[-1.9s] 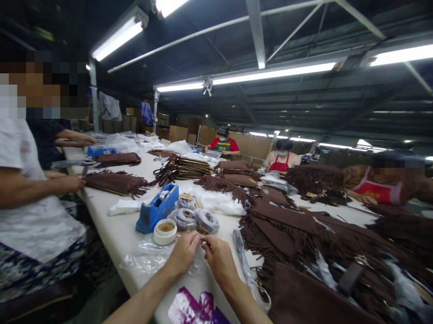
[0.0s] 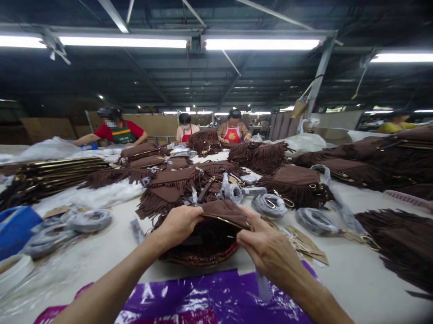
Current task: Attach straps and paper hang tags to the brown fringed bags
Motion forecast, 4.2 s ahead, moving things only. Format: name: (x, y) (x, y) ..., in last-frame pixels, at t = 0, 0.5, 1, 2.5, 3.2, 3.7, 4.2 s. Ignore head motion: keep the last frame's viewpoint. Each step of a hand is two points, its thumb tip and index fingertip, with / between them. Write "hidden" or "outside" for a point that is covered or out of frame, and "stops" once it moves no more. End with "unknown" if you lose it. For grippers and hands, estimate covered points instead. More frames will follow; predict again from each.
brown fringed bag: (206, 232) (196, 233) (206, 234) (205, 227) (205, 222) (208, 223) (212, 224)
coiled plastic-wrapped strap with gold clasp: (231, 193) (231, 193) (231, 193) (231, 193) (231, 193) (234, 192) (187, 189)
left hand: (200, 217)/(199, 224) (200, 251)/(207, 255) (178, 238)/(183, 244) (172, 229)/(174, 223) (177, 216)/(174, 220) (235, 187)/(232, 186) (177, 186)/(185, 180)
right hand: (241, 235)/(241, 245) (229, 222)/(229, 229) (234, 230)/(232, 237) (178, 229)/(179, 241) (176, 229)/(172, 227) unknown

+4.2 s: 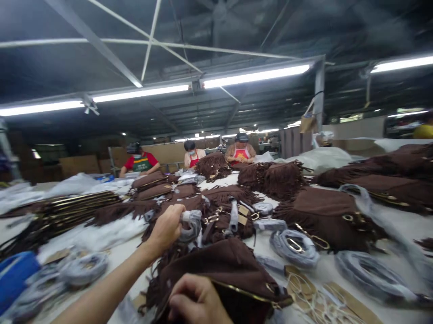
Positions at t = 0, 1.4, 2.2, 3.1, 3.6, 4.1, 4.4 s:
brown fringed bag: (220, 277) (218, 288) (217, 292) (213, 295) (213, 295) (216, 293) (218, 295)
coiled plastic-wrapped strap with gold clasp: (190, 225) outside (136, 317) (137, 300) (137, 300) stops
left hand: (176, 225)/(186, 217) (168, 274)/(175, 278) (176, 262)/(176, 271) (184, 280)/(181, 286) (183, 284)/(181, 289) (184, 283)/(181, 290) (186, 283)/(183, 294)
right hand: (168, 294)/(173, 307) (172, 284)/(180, 296) (181, 281)/(188, 282) (184, 275)/(185, 283) (183, 275)/(186, 285) (185, 276)/(188, 288) (188, 281)/(189, 296)

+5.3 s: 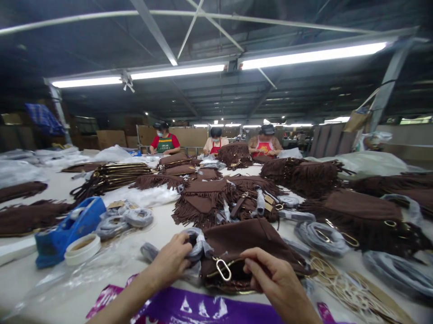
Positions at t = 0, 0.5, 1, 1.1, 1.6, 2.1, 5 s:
brown fringed bag: (247, 253) (244, 245) (248, 250) (246, 249) (239, 254) (240, 252) hidden
coiled plastic-wrapped strap with gold clasp: (194, 245) (266, 276) (266, 287) (266, 289) hidden hidden hidden
left hand: (187, 263)/(191, 260) (236, 286)/(249, 276) (225, 252)/(230, 262) (226, 258)/(230, 269) (223, 291)/(238, 295) (226, 287)/(237, 281) (210, 195)/(210, 191)
right hand: (243, 261)/(239, 263) (270, 292)/(260, 279) unknown

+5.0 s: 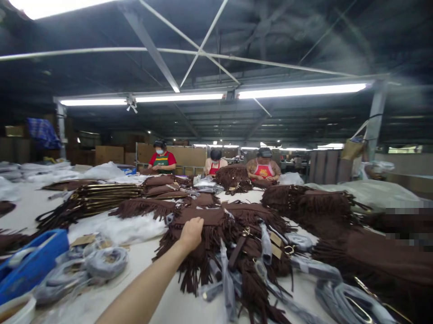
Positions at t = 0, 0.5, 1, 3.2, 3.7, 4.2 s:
brown fringed bag: (206, 227) (204, 211) (198, 290) (207, 309) stops
left hand: (203, 231)/(204, 225) (194, 195)/(201, 196) (209, 259)/(213, 270) outside/(97, 311) outside/(73, 296) outside/(83, 300)

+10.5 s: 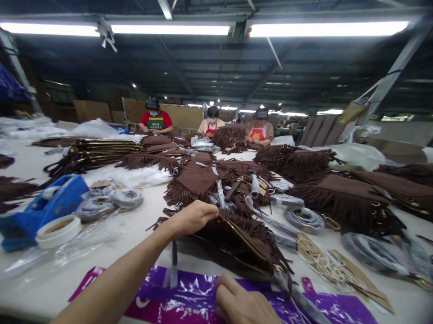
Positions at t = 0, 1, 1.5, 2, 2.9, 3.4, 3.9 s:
brown fringed bag: (227, 238) (214, 246) (214, 244) (217, 247) (220, 249) stops
plastic-wrapped strap with gold clasp: (298, 308) outside outside outside outside outside outside
left hand: (217, 217)/(209, 226) (223, 262)/(222, 267) outside unknown
right hand: (227, 295)/(220, 301) (244, 276)/(250, 296) (248, 281)/(255, 301) (249, 288)/(254, 306) (253, 294)/(249, 317) (261, 302)/(247, 286) (273, 309)/(254, 303)

